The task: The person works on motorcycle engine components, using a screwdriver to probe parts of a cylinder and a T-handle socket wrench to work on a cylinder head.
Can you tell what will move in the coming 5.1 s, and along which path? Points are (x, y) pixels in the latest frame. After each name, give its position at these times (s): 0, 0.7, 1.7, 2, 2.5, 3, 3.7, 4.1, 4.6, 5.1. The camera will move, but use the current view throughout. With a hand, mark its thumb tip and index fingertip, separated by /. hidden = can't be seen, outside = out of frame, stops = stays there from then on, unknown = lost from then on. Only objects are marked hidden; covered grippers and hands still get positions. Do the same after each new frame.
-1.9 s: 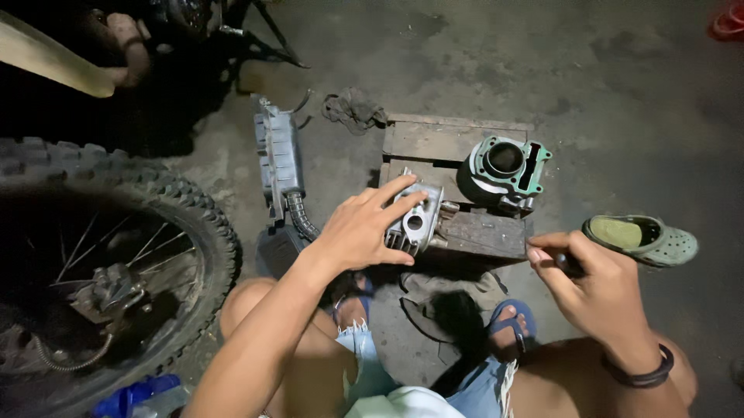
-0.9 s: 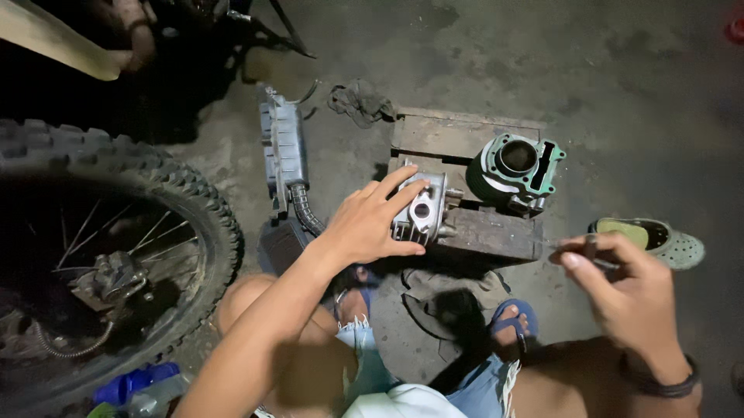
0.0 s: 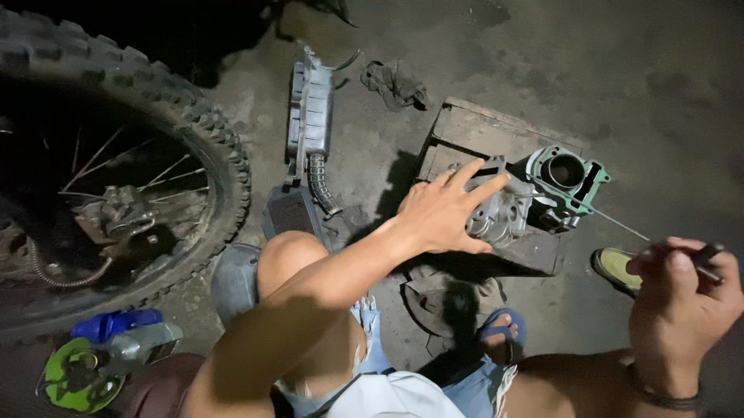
T-handle wrench with long thin shaft: (637, 235) (643, 266) (614, 261) (606, 261) (600, 262) stops
right hand: (680, 251)/(674, 247) (708, 283)/(705, 296) (650, 273)/(649, 278) (637, 270)/(644, 276) (626, 276)/(624, 279) (617, 276)/(616, 279) (610, 280)/(617, 282) (611, 275)/(619, 282) (605, 273)/(612, 276) (609, 269)/(619, 279)

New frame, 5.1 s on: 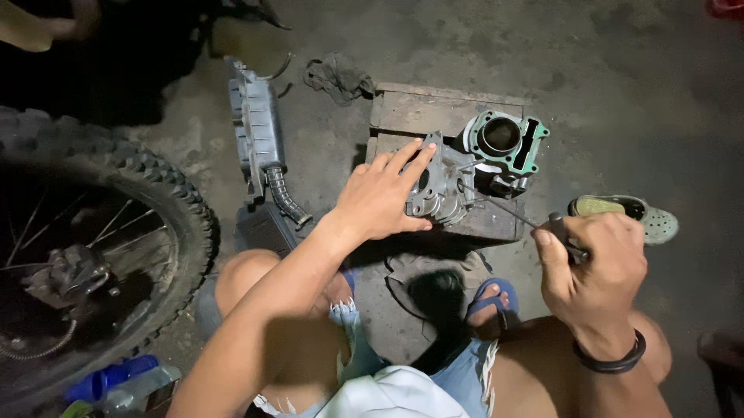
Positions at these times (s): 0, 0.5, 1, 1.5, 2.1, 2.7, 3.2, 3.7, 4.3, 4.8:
T-handle wrench with long thin shaft: (530, 224) (532, 226) (533, 223) (526, 223) (528, 226) (523, 226) (525, 225) (530, 225) (514, 223) (514, 215)
right hand: (541, 230)/(556, 237) (545, 231)/(554, 231) (544, 229)/(554, 230) (536, 231)/(540, 231) (539, 234)/(548, 236) (535, 241)/(537, 240) (537, 238)/(548, 236) (537, 235)/(542, 231) (516, 235)/(520, 231) (517, 231)/(519, 228)

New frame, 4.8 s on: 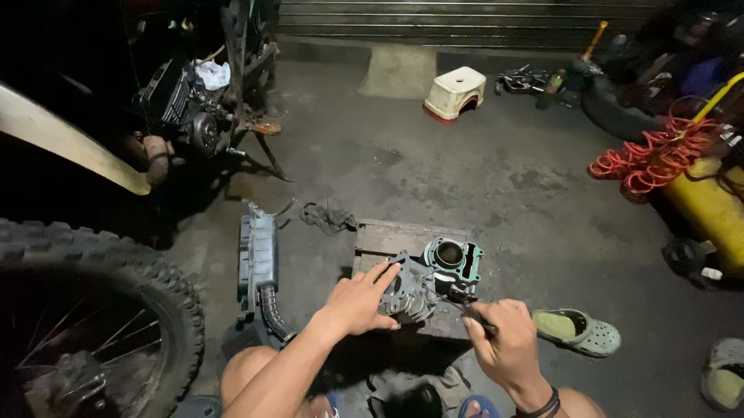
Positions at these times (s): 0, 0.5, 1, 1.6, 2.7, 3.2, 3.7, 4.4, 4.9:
T-handle wrench with long thin shaft: (465, 308) (462, 312) (463, 308) (466, 290) (523, 282) (524, 273) (506, 280) (502, 337) (482, 318)
left hand: (397, 328)/(398, 264) (396, 328)/(397, 266) (386, 330)/(396, 267) (406, 324)/(399, 265) (420, 329)/(417, 259) (420, 328)/(417, 258) (416, 330)/(416, 259) (410, 317)/(401, 266) (406, 324)/(400, 265)
right hand: (468, 319)/(472, 319) (463, 322)/(467, 319) (467, 318)/(470, 314) (462, 294)/(450, 287) (531, 270)/(512, 278) (544, 265)/(521, 272) (517, 270)/(496, 278) (485, 320)/(480, 325) (470, 309)/(466, 307)

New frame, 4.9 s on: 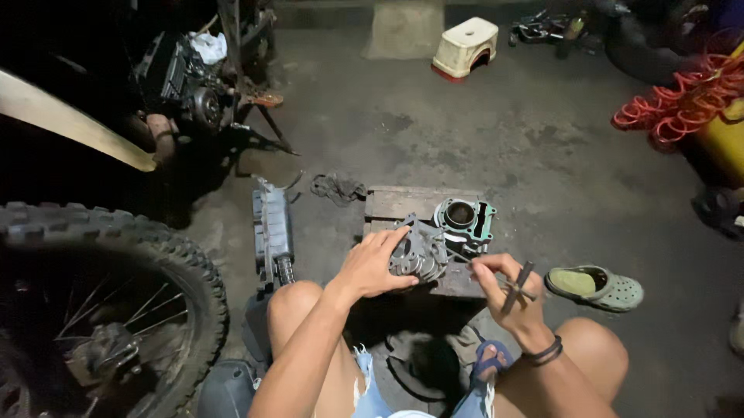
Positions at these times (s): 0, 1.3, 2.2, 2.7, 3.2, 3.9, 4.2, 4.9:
T-handle wrench with long thin shaft: (491, 274) (482, 261) (493, 254) (490, 256) (482, 255) (485, 256) stops
left hand: (415, 284)/(406, 228) (414, 283)/(408, 229) (414, 284)/(407, 229) (413, 295)/(409, 229) (415, 270)/(408, 230) (406, 253)/(401, 229) (404, 254)/(397, 232) (405, 256)/(394, 237)
right hand: (478, 266)/(474, 264) (470, 249)/(468, 261) (484, 240)/(478, 255) (479, 242)/(473, 253) (471, 243)/(466, 254) (478, 244)/(469, 257) (484, 242)/(476, 255) (487, 240)/(478, 252)

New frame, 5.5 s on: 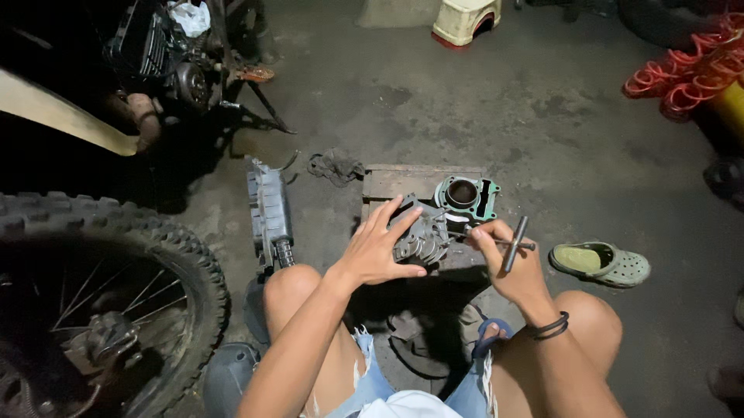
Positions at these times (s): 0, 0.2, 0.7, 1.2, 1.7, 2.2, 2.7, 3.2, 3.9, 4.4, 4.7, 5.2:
silver finned cylinder head: (417, 232) (418, 232) (416, 225) (379, 221) (359, 222) (371, 230) (372, 232) (374, 231) (370, 231) (365, 231) (369, 232) (374, 232)
T-handle wrench with long thin shaft: (486, 239) (492, 236) (536, 224) (539, 221) (523, 223) (519, 225) (504, 232) (502, 226) (500, 228) (495, 231) (494, 232) (490, 235)
left hand: (427, 276)/(419, 208) (426, 265)/(416, 196) (428, 253)/(416, 197) (353, 200)/(360, 191) (316, 214)/(328, 204) (341, 211)/(347, 196) (355, 214)/(345, 196) (364, 221)/(351, 198) (343, 209)/(344, 200) (342, 207)/(338, 211) (354, 206)/(341, 212) (368, 205)/(349, 210)
right hand: (472, 231)/(468, 238) (484, 225)/(477, 235) (535, 210)/(520, 217) (554, 209)/(540, 216) (532, 211)/(519, 217) (524, 213)/(513, 219) (501, 221)/(494, 222) (496, 221)/(491, 217) (494, 224)/(489, 217) (486, 225)/(481, 221) (484, 229)/(479, 224) (477, 231)/(474, 226)

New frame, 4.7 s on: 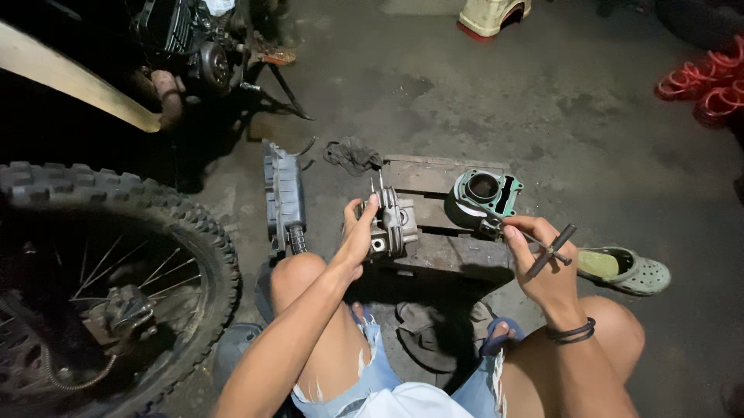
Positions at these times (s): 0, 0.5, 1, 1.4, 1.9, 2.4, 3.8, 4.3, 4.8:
silver finned cylinder head: (388, 223) (393, 222) (393, 219) (393, 220) (405, 218) (411, 217) stops
T-handle wrench with long thin shaft: (520, 230) (514, 233) (511, 235) (510, 236) (513, 256) (494, 259) (486, 259) stops
left hand: (375, 196)/(360, 201) (390, 195)/(368, 199) (384, 194)/(373, 198) (390, 193)/(373, 197) (413, 194)/(384, 194) (422, 196)/(391, 184) stops
right hand: (509, 226)/(504, 221) (502, 228)/(499, 223) (499, 230)/(494, 224) (500, 231)/(495, 224) (501, 236)/(493, 238) (482, 246)/(473, 251) stops

